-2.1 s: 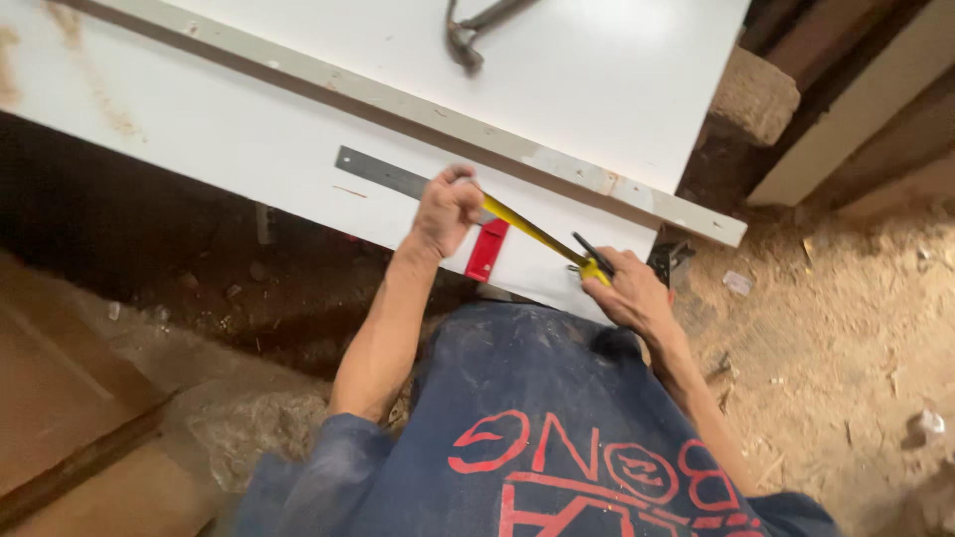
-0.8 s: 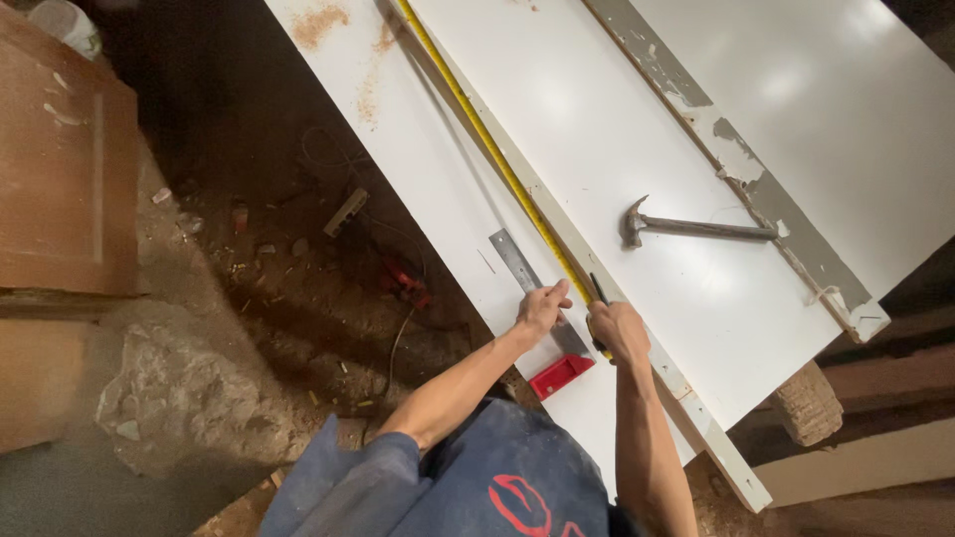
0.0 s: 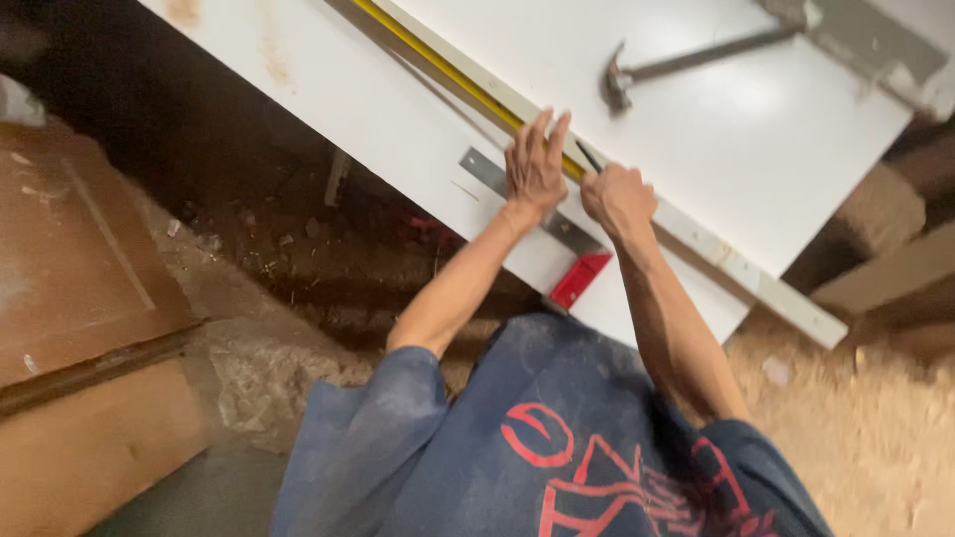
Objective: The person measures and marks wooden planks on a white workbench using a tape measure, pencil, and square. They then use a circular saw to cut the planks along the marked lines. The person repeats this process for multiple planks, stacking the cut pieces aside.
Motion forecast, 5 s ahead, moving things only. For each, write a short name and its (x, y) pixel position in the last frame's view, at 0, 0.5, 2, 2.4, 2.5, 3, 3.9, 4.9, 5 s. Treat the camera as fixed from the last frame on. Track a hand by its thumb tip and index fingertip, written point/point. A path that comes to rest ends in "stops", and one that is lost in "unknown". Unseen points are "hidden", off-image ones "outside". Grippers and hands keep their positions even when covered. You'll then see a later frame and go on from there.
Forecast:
yellow and black tape measure: (595, 188) (639, 204) (787, 319) (775, 308) (783, 309) stops
black pencil: (589, 157) (640, 175) (788, 291) (774, 273) (787, 275) (877, 321) (813, 331) (803, 333) (803, 333)
long narrow white plank: (485, 87) (472, 85) (489, 89) (495, 103) stops
left hand: (550, 171)/(565, 112) (535, 127)/(555, 126) (718, 270)/(731, 243) (748, 267)/(743, 266) (750, 269)/(743, 265) (756, 277)/(739, 267) stops
right hand: (591, 172)/(605, 179) (645, 194)/(658, 204) (789, 305)/(801, 309) (775, 288)/(784, 292) (787, 287)/(786, 290) (859, 316)/(829, 321) (793, 305)/(796, 303) stops

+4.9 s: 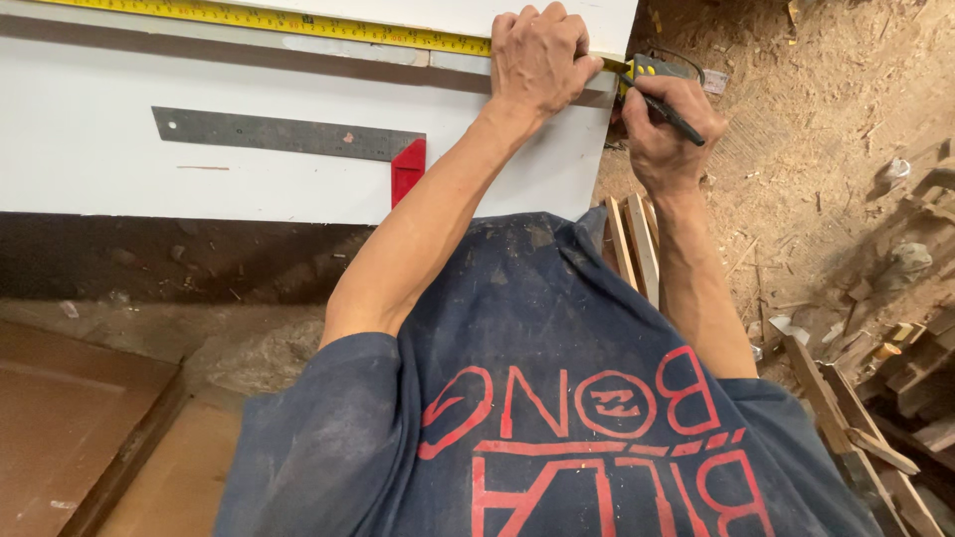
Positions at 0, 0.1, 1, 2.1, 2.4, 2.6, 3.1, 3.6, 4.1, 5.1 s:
yellow and black tape measure: (651, 76) (651, 76) (651, 76) (648, 91) (634, 75) (642, 70) (579, 91) (498, 65) (492, 33) outside
black pencil: (667, 113) (667, 113) (670, 111) (726, 116) (653, 64) (656, 56) (585, 85) (492, 68) outside (663, 231)
try square with red handle: (321, 139) (321, 139) (321, 139) (321, 139) (321, 139) (321, 139) (321, 139) (321, 139) (336, 134) (685, 96)
long narrow white plank: (157, 22) (157, 22) (157, 22) (157, 22) (157, 22) (157, 22) (157, 22) (157, 22) (157, 22) (216, 24)
left hand: (597, 63)/(572, 58) (597, 62)/(572, 57) (596, 63)/(573, 57) (596, 65)/(573, 61) (596, 62)/(571, 56) (588, 67)/(566, 36) (330, 14)/(331, 25) (387, 42)/(391, 38) (429, 193)/(385, 148) (552, 93)/(569, 49)
right hand: (640, 87)/(640, 83) (640, 86)/(640, 82) (641, 84)/(641, 84) (682, 66)/(687, 53) (612, 85)/(635, 51) (625, 68)/(637, 59) (540, 98)/(569, 93) (439, 92)/(488, 68) outside (653, 191)/(657, 181)

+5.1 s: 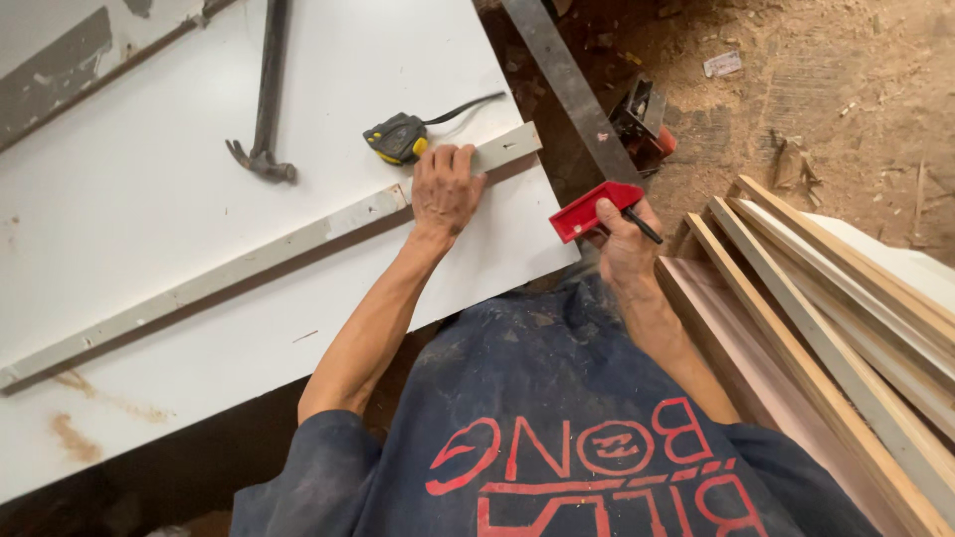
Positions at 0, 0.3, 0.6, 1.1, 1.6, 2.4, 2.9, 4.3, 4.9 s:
black pencil: (640, 224) (604, 217) (578, 203) (581, 198) (584, 200) (618, 199) (631, 153) (656, 160) (421, 178)
try square with red handle: (585, 116) (565, 125) (561, 102) (562, 103) (563, 101) (563, 97) (565, 102) (556, 101) (275, 278)
long narrow white plank: (276, 251) (330, 234) (338, 228) (339, 233) (320, 251) (320, 251) (320, 251) (320, 251) (274, 254)
left hand: (484, 175)/(473, 143) (536, 166)/(524, 130) (559, 193)/(571, 132) (546, 196)/(569, 146) (544, 195)/(571, 145) (544, 195)/(572, 145) (545, 193)/(572, 145) (554, 196)/(566, 150) (372, 274)/(332, 276)
right hand: (604, 198)/(608, 188) (581, 192)/(583, 183) (575, 171)/(570, 174) (576, 167)/(570, 167) (579, 166)/(571, 166) (616, 170)/(606, 166) (621, 130)/(617, 124) (596, 144)/(621, 154) (386, 208)/(407, 205)

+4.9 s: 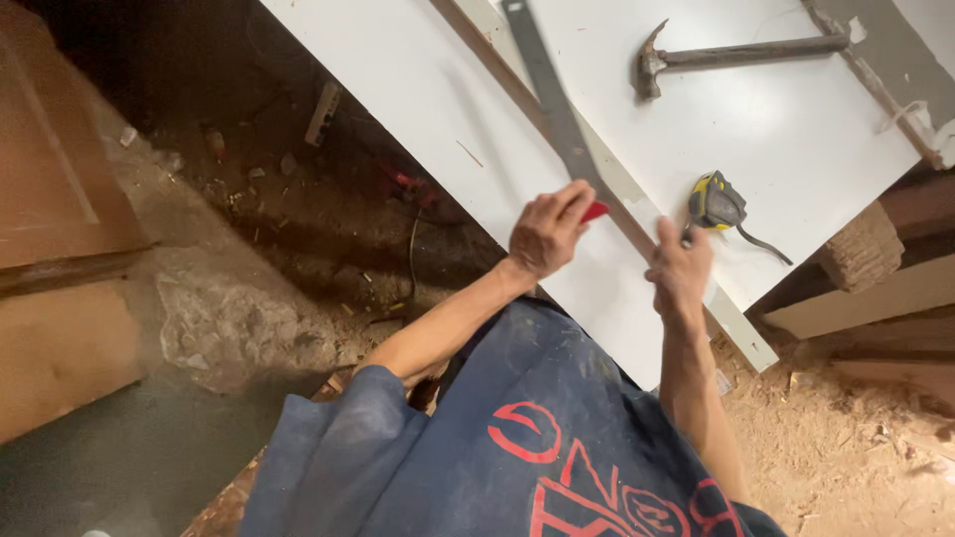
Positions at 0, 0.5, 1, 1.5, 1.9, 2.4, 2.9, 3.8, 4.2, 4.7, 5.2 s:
black pencil: (688, 234) (575, 197) (562, 196) stops
try square with red handle: (564, 122) (499, 127) (500, 143) stops
long narrow white plank: (530, 82) (529, 102) (529, 102) (529, 102) (529, 102) (529, 102) (540, 121) (650, 160) (587, 86) (581, 89) (574, 83)
red and grey circular saw: (665, 344) (665, 344) (665, 344) (665, 344) (668, 346) (724, 435) (769, 497) (750, 438) (753, 439) (754, 439) (762, 444)
left hand: (592, 221)/(589, 186) (541, 200)/(536, 166) (710, 429)/(711, 421) (667, 384)/(658, 371) (638, 386)/(632, 375) (753, 437)/(765, 439) (717, 318)/(747, 303) (719, 309)/(748, 297) (706, 290)/(743, 290) stops
right hand: (665, 218)/(666, 232) (607, 229)/(620, 222) (681, 393)/(674, 394) (627, 326)/(630, 322) (632, 339)/(635, 337) (726, 430)/(724, 432) (738, 495)/(752, 496) (711, 414)/(746, 413) (712, 414)/(751, 414) (711, 416)/(745, 410) (723, 422)/(753, 416)

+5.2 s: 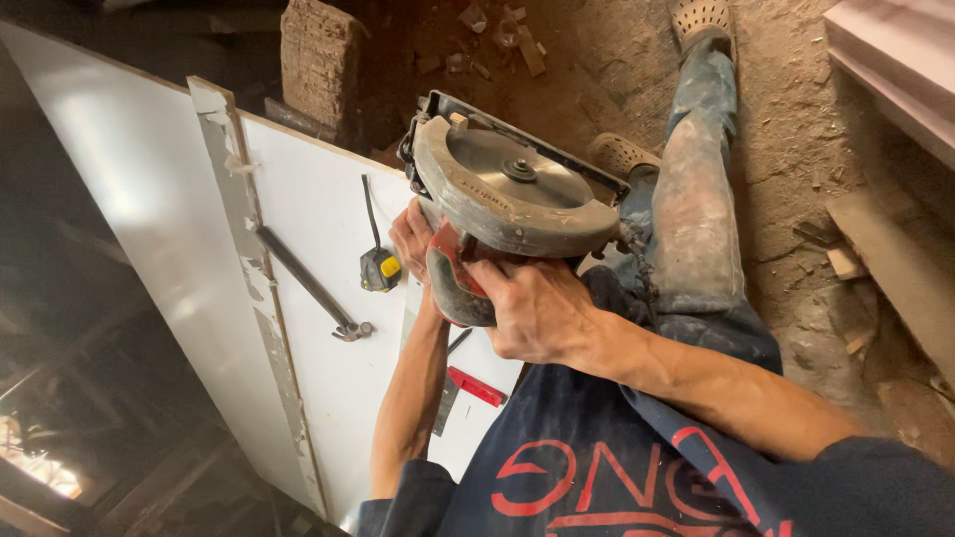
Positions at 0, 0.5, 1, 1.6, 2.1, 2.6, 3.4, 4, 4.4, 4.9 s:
long narrow white plank: (410, 310) (411, 313) (412, 313) (413, 310) (409, 333) (412, 329) (410, 324) (408, 325) (406, 325) (394, 364)
red and grey circular saw: (507, 197) (507, 197) (504, 193) (497, 193) (488, 191) (482, 185) (475, 182) (470, 182) (460, 178) (442, 177)
left hand: (443, 215)/(417, 197) (446, 213)/(418, 197) (445, 213)/(418, 196) (452, 223)/(445, 207) (457, 227)/(445, 205) (453, 228)/(444, 202) (460, 226)/(440, 199) (466, 236)/(436, 196) (468, 235)/(430, 190) (458, 230)/(418, 190)
right hand: (486, 314)/(469, 262) (486, 309)/(470, 261) (483, 307)/(466, 260) (484, 306)/(461, 253) (478, 308)/(455, 250) (471, 300)/(452, 255) (463, 294)/(445, 255) (456, 292)/(437, 249) (445, 286)/(428, 241) (443, 280)/(415, 229)

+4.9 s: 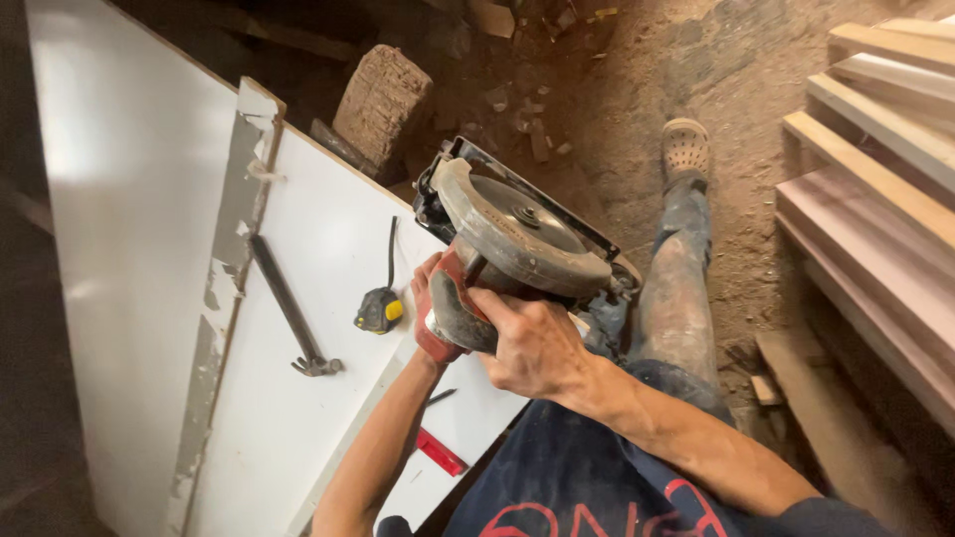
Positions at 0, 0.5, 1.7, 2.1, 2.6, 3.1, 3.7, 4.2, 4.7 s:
long narrow white plank: (366, 410) (386, 387) hidden (376, 360) (360, 425) (363, 423) (355, 260) outside outside
red and grey circular saw: (507, 246) (652, 182) (642, 53) (633, 66) stops
left hand: (482, 291)/(456, 246) (491, 271)/(445, 253) (669, 171)/(668, 175) (653, 144)/(651, 145) (441, 315)/(472, 304) (379, 423)/(394, 383) (345, 281)/(281, 272) (839, 223)/(873, 170) (709, 252)/(721, 206)
right hand: (483, 341)/(470, 287) (667, 253)/(676, 203) (646, 124)/(646, 117) (640, 155)/(638, 149) (456, 284)/(426, 270) (448, 351)/(418, 334) (515, 309)/(523, 264) unknown

